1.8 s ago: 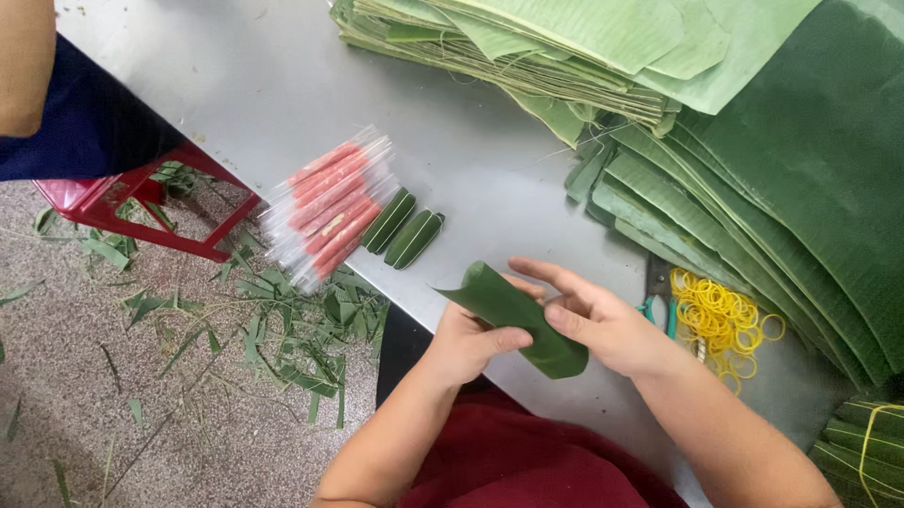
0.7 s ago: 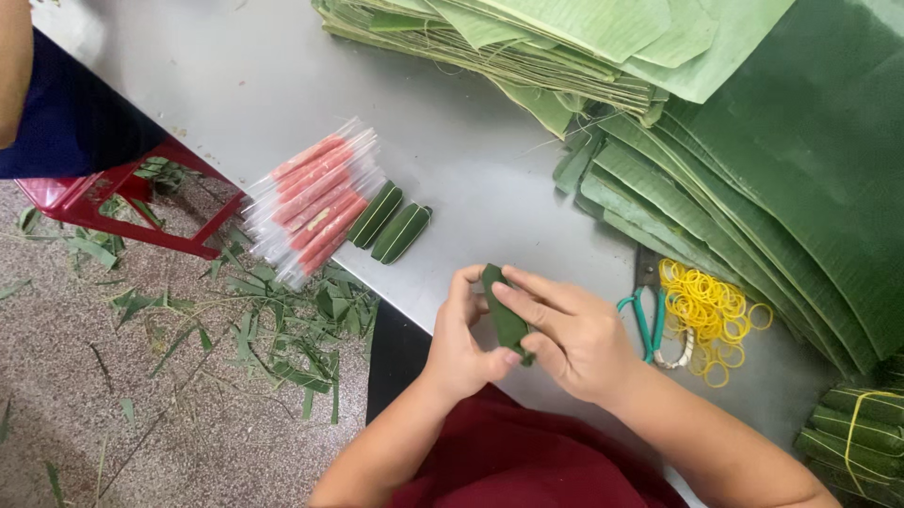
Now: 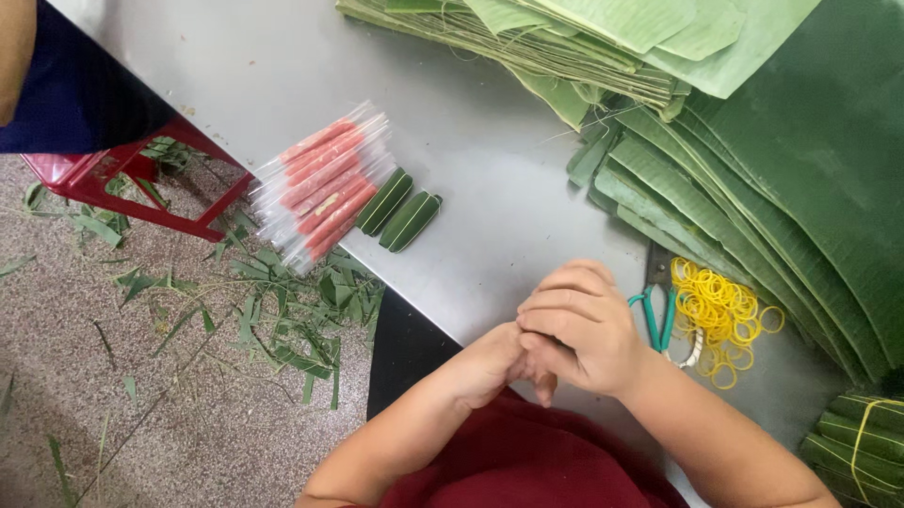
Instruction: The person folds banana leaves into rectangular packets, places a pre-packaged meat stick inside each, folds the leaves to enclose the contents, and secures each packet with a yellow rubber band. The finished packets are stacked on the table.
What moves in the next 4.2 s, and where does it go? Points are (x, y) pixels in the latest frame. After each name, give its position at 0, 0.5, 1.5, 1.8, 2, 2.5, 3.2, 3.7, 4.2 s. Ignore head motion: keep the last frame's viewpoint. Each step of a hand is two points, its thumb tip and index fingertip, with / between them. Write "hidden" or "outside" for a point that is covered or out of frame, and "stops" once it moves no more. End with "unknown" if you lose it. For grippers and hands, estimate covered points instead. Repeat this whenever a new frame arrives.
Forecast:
folded banana leaf packet: (536, 328) (543, 336) (565, 355) (542, 348) (541, 375) (509, 315) (497, 319) (523, 346) (428, 245)
yellow rubber band: hidden hidden (723, 301) (552, 317) (569, 308) (503, 315) (556, 312) (548, 345) hidden
left hand: (537, 327)/(559, 362) (527, 382)/(542, 291) (574, 406)/(545, 296) (525, 408)/(548, 289) (540, 433)/(535, 313) (498, 367)/(524, 276) (542, 359)/(469, 268) (532, 413)/(530, 291) (435, 298)/(406, 200)
right hand: (521, 338)/(526, 321) (548, 294)/(529, 295) (705, 284)/(711, 279) (577, 334)/(574, 321) (594, 292)/(590, 315) (516, 370)/(524, 372) (544, 342)/(509, 290) (554, 302)/(533, 312) (677, 202)/(685, 191)

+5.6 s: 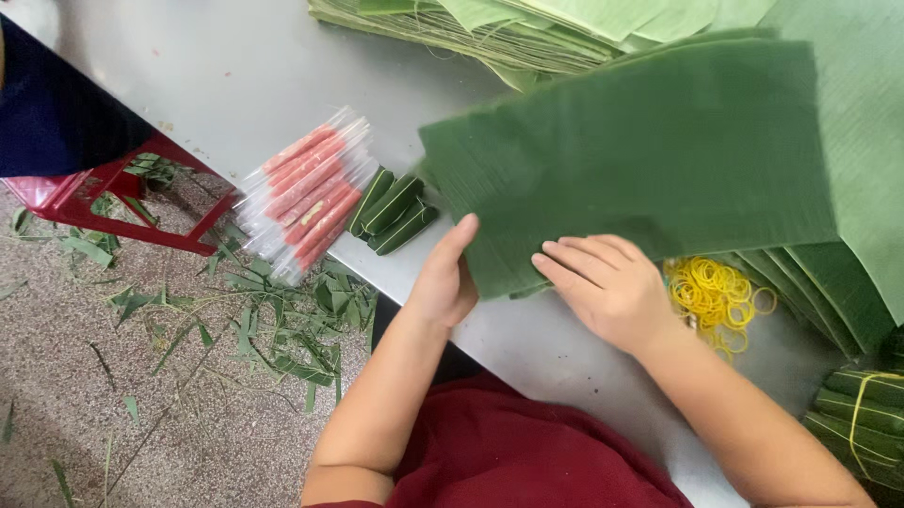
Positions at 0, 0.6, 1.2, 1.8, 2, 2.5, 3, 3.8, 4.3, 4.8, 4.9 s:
dark green banana leaf sheet: (629, 162) (664, 176) (599, 180) (597, 180) (602, 179) (599, 180) (593, 173) (434, 197) (530, 226) (400, 197) (425, 192)
left hand: (472, 216)/(505, 201) (482, 228)/(489, 200) (490, 234)/(511, 220) (436, 242)/(437, 228) (461, 244)/(464, 227) (477, 255)/(423, 204) (477, 240)/(486, 222) (412, 217)/(415, 209) (496, 242)/(501, 220) (385, 213)/(389, 195) (407, 220)/(420, 202)
right hand: (565, 273)/(548, 254) (784, 217)/(742, 195) (642, 220)/(633, 198) (670, 221)/(640, 200) (678, 219)/(643, 194) (704, 215)/(658, 184) (592, 267)/(583, 229) (641, 302)/(627, 311) (589, 262)/(578, 237) (694, 287)/(678, 340) (611, 305)/(598, 337)

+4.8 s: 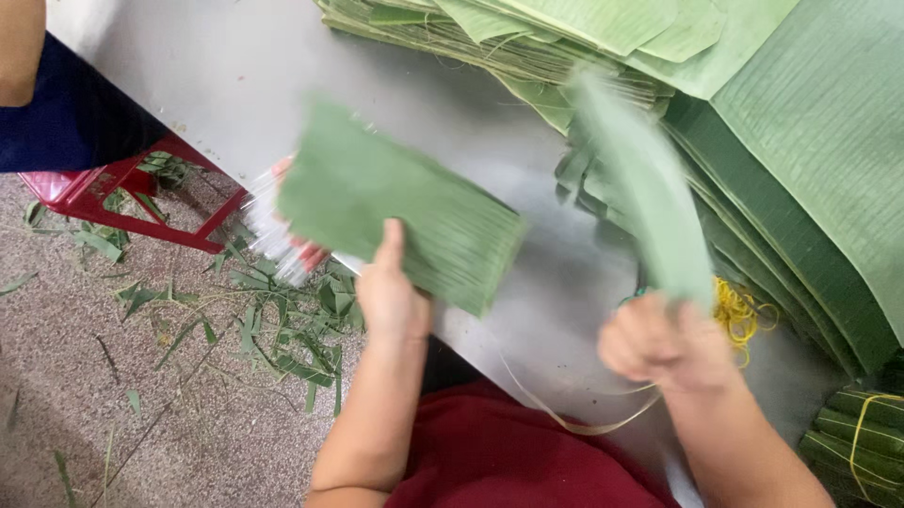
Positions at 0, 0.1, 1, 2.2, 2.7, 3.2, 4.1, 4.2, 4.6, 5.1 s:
dark green banana leaf sheet: (403, 209) (428, 205) (395, 216) (433, 241) (398, 214) (507, 228) stops
narrow banana leaf strips: hidden hidden (667, 240) (665, 264) (593, 283) (523, 302) (433, 302) (413, 279) (438, 272) (344, 286)
left hand: (388, 224)/(392, 207) (409, 232)/(423, 213) (365, 224)/(373, 193) (440, 279)/(430, 242) (386, 237)/(385, 211) (496, 318)/(480, 249) (435, 277)/(471, 261) (420, 261)/(450, 241) (474, 277)/(484, 251) (342, 248)/(366, 243)
right hand: (692, 304)/(676, 356) (610, 320)/(597, 351) (694, 283)/(681, 323) (591, 289)/(569, 274) (890, 295)/(903, 318) (532, 338)/(528, 342) (529, 279)/(513, 265) (565, 261)/(544, 252) (499, 314)/(541, 230) (582, 304)/(592, 310)

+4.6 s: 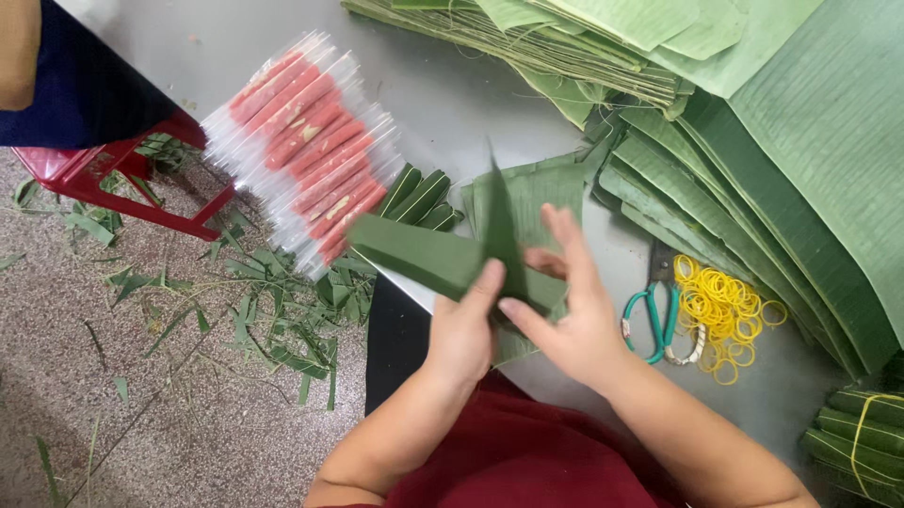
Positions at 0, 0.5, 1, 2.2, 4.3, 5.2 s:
narrow banana leaf strips: (455, 261) (357, 273) (444, 245) (446, 257) (179, 293) hidden
light green banana leaf piece: hidden hidden (628, 19) (568, 1) (172, 210) (521, 361)
left hand: (491, 267)/(500, 241) (355, 234)/(380, 230) (426, 231)/(464, 220) (459, 256)/(477, 222) (299, 272)/(308, 231) (554, 331)/(562, 319)
right hand: (515, 305)/(563, 221) (597, 298)/(607, 304) (437, 391)/(431, 379) (583, 15)/outside unknown

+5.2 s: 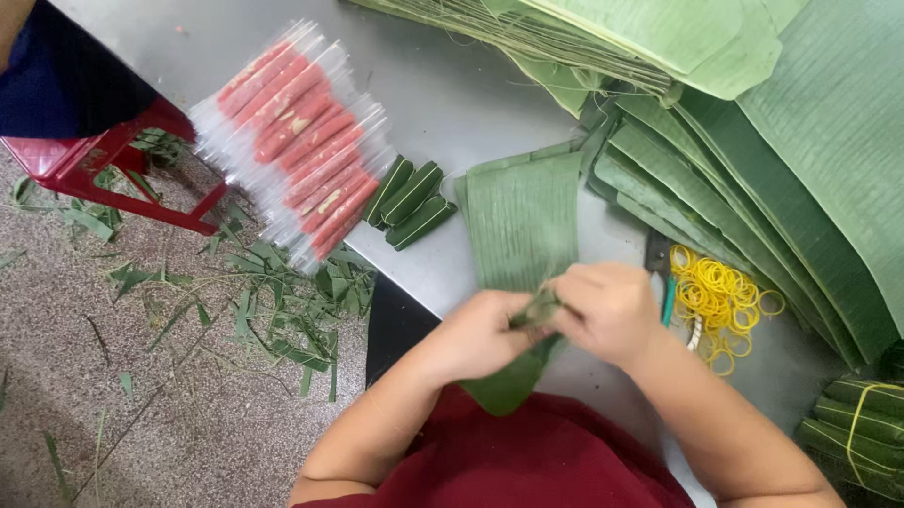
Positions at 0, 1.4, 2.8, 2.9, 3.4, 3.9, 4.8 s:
narrow banana leaf strips: hidden (744, 216) (525, 249) (525, 249) (525, 249) (529, 244) (533, 249)
light green banana leaf piece: (516, 360) (677, 155) (504, 203) stops
plastic-wrapped pink meat stick: hidden hidden (485, 259) (507, 274) (522, 284) (530, 282) (529, 284)
left hand: (549, 328)/(557, 316) (222, 323)/(215, 312) (466, 259)/(471, 233) (484, 271)/(495, 255) (496, 284)/(482, 291) (523, 304)/(529, 277) (513, 302)/(510, 287)
right hand: (541, 308)/(557, 292) (788, 197)/(785, 182) (519, 318)/(517, 267) (540, 297)/(532, 279) (545, 287)/(559, 289) (538, 290)/(537, 275) (546, 308)/(541, 285)

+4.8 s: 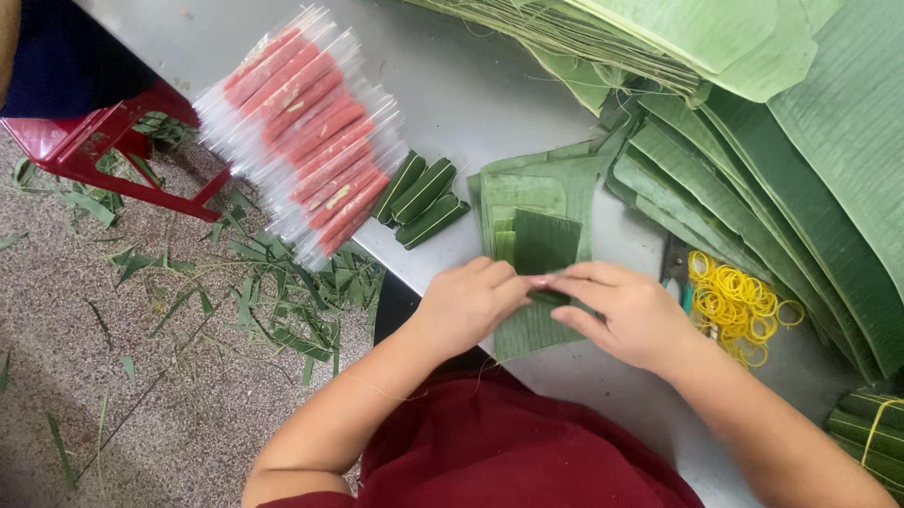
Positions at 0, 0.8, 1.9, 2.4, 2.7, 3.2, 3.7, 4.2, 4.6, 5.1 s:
rolled banana leaf wrapper: hidden (539, 206) (541, 267) (540, 254) (541, 243) (534, 195) (544, 286) (526, 260) (529, 256) (536, 268)
left hand: (523, 300)/(520, 285) (528, 277)/(527, 255) (535, 272)/(528, 260) (538, 255)/(532, 242) (541, 270)/(542, 244) (529, 223)/(527, 170) (551, 301)/(554, 255) (542, 271)/(518, 223) (537, 276)/(525, 231) (530, 288)/(527, 244)
right hand: (556, 308)/(552, 284) (552, 282)/(543, 259) (555, 305)/(551, 272) (551, 267)/(551, 244) (554, 264)/(552, 232) (548, 222)/(546, 182) (568, 274)/(539, 236) (535, 315)/(555, 222) (551, 292)/(563, 248) (564, 287)/(557, 246)

